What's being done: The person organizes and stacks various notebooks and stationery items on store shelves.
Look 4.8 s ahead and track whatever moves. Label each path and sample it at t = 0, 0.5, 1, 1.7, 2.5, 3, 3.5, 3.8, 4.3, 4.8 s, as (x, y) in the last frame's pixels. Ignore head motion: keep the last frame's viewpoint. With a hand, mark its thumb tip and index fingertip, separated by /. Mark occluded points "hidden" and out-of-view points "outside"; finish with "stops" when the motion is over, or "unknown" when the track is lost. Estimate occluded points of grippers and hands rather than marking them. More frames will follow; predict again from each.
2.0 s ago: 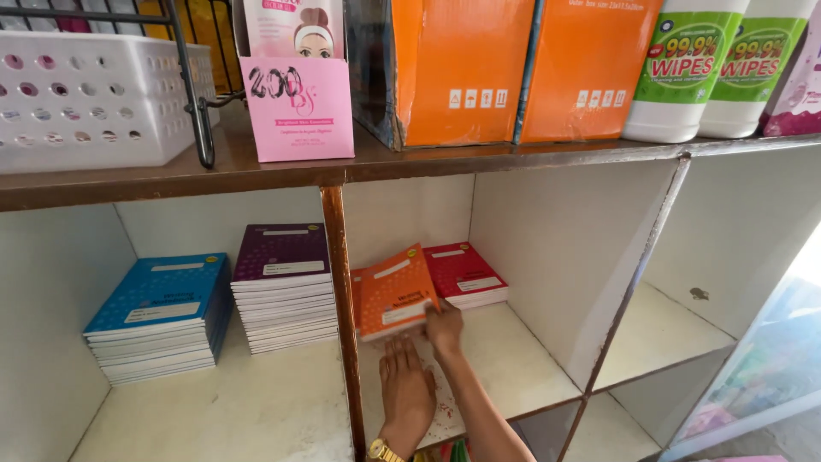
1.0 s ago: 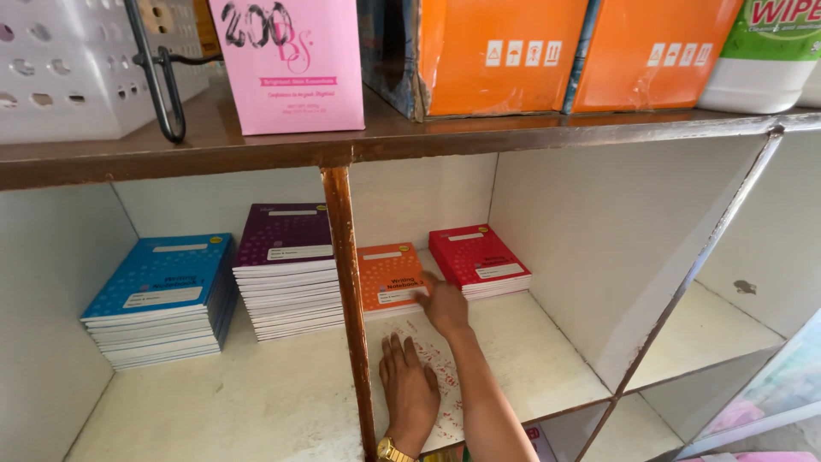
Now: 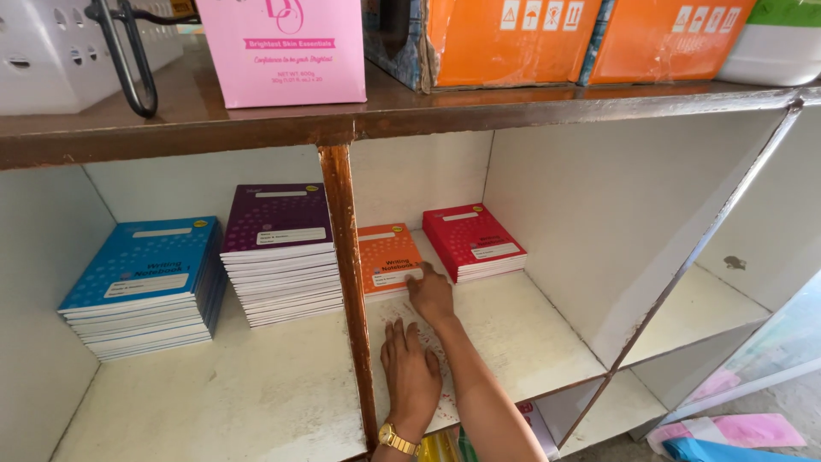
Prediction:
orange writing notebooks: (387, 257) (385, 261) (384, 258) (377, 277) stops
left hand: (427, 351)/(412, 324) (427, 354)/(413, 327) (432, 352)/(414, 323) (445, 366)/(440, 340) outside outside outside outside outside unknown
right hand: (408, 277)/(421, 265) (425, 275)/(429, 264) (379, 304)/(413, 264) (383, 298)/(415, 253) outside outside outside outside outside outside

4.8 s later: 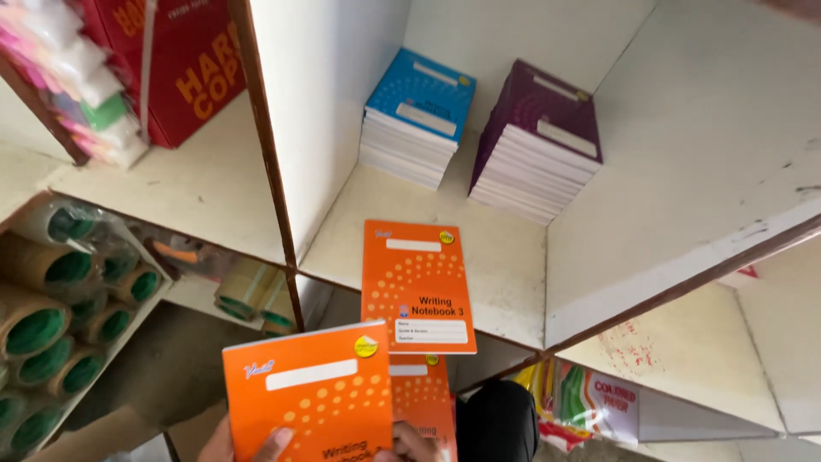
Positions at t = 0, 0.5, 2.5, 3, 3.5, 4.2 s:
orange writing notebooks: (312, 408) (397, 361) hidden hidden (642, 391) (598, 211)
right hand: (383, 449)/(385, 436) (455, 381)/(469, 370) unknown

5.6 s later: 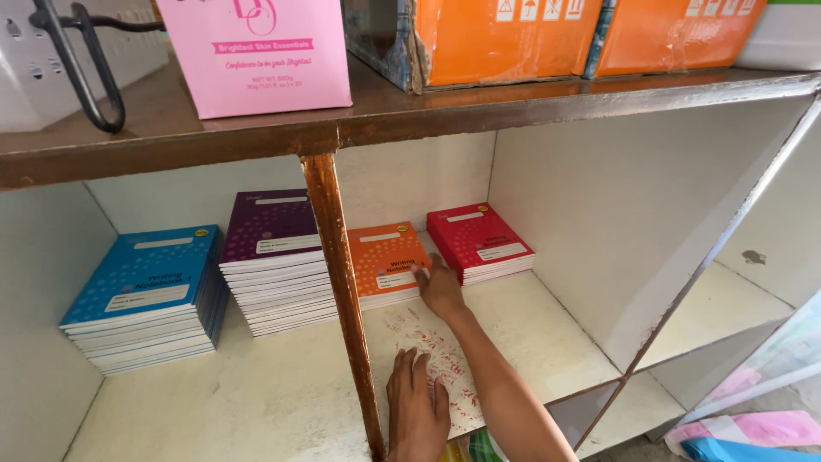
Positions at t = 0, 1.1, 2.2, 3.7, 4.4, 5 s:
left hand: (438, 382)/(424, 354) (434, 385)/(426, 361) (431, 383)/(428, 362) outside outside outside
right hand: (413, 265)/(431, 248) (444, 284)/(443, 270) (440, 274)/(434, 267) outside outside outside

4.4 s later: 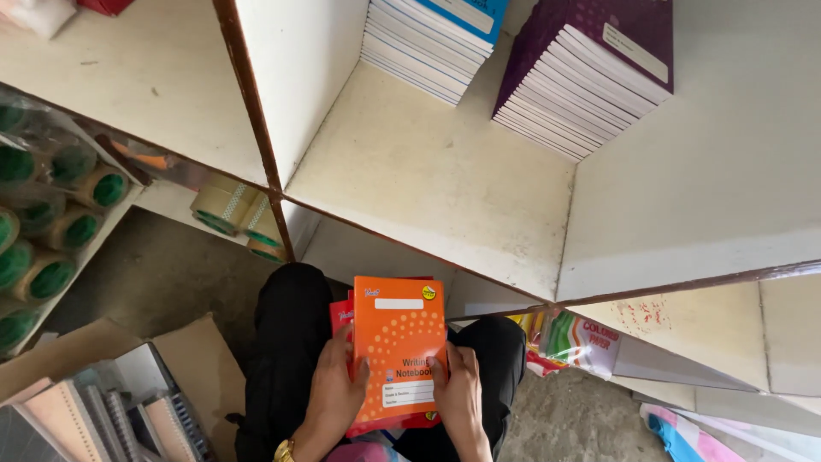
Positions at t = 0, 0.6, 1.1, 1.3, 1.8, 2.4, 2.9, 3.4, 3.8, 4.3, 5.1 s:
orange writing notebooks: (399, 349) (456, 336) (445, 237) (445, 237) (445, 237) (445, 237) (520, 310) hidden hidden hidden hidden
orange writing notebooks: hidden (401, 409) (401, 409) (402, 353) (313, 366) (428, 321) (452, 367) (452, 369) (435, 352) (558, 332) outside
left hand: (364, 362)/(347, 326) (380, 330)/(384, 300) (351, 301)/(355, 289) (364, 334)/(360, 322) (263, 375)/(256, 365) (376, 281)/(337, 246) (398, 334)/(408, 304) (410, 348)/(412, 326) (386, 345)/(382, 314) unknown
right hand: (434, 361)/(447, 341) (482, 366)/(474, 354) (496, 324)/(476, 313) (439, 351)/(448, 331) (371, 401)/(381, 354) (475, 331)/(482, 325) (479, 335)/(493, 308) (462, 351)/(469, 337) (430, 359)/(437, 339) unknown

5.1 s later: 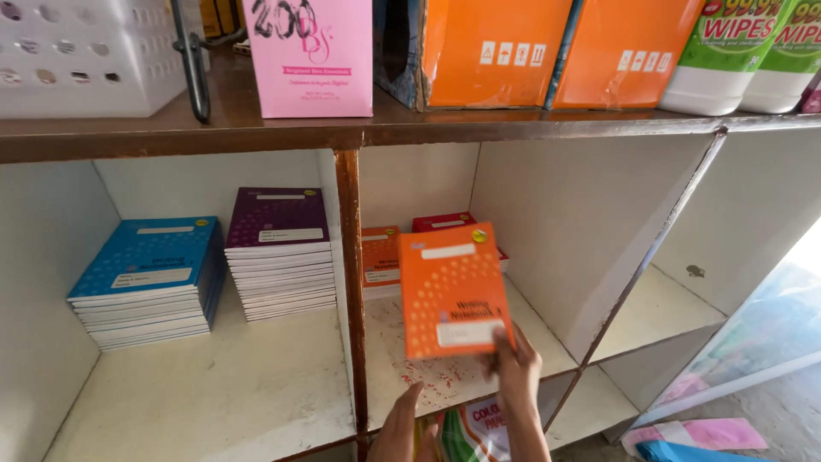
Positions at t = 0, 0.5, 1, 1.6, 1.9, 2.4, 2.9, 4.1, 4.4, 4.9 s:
orange writing notebooks: (453, 290) (379, 256) (380, 252) (381, 247) (380, 248) hidden hidden hidden hidden hidden
left hand: (432, 423)/(417, 383) (416, 402)/(414, 375) (417, 401)/(417, 379) (422, 406)/(420, 381) (421, 407)/(419, 382) outside outside outside outside outside
right hand: (498, 331)/(494, 317) (410, 263)/(403, 271) (408, 267)/(432, 253) (379, 290)/(383, 268) (396, 275)/(412, 256) (442, 334)/(443, 323) outside outside outside outside

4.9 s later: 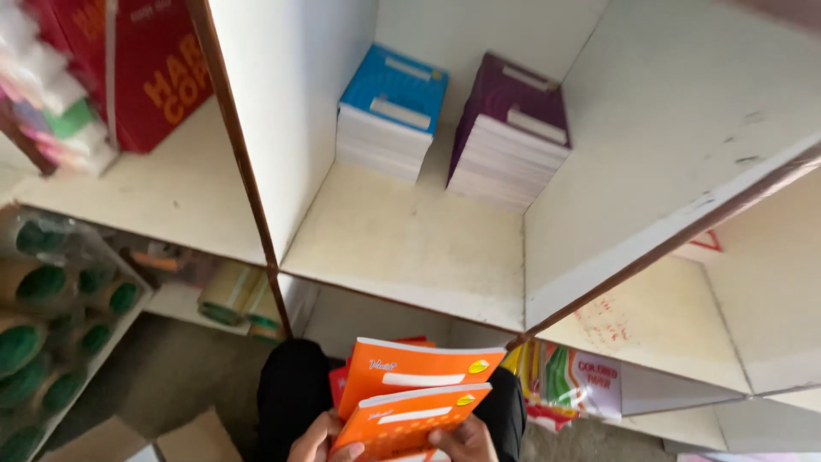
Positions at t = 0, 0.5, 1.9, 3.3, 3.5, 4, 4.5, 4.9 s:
orange writing notebooks: (408, 424) (452, 267) (451, 242) (682, 339) (689, 297) (600, 185) (622, 206) hidden
orange writing notebooks: (423, 366) (469, 198) hidden hidden hidden hidden hidden hidden
left hand: (357, 444)/(350, 435) (405, 263)/(399, 242) (410, 266)/(401, 253) (604, 360)/(595, 310) (630, 343)/(630, 295) (617, 266)/(613, 223) (610, 264)/(605, 231) (626, 279)/(620, 255)
right hand: (435, 428)/(436, 390) (484, 277)/(491, 256) (469, 279)/(479, 262) unknown

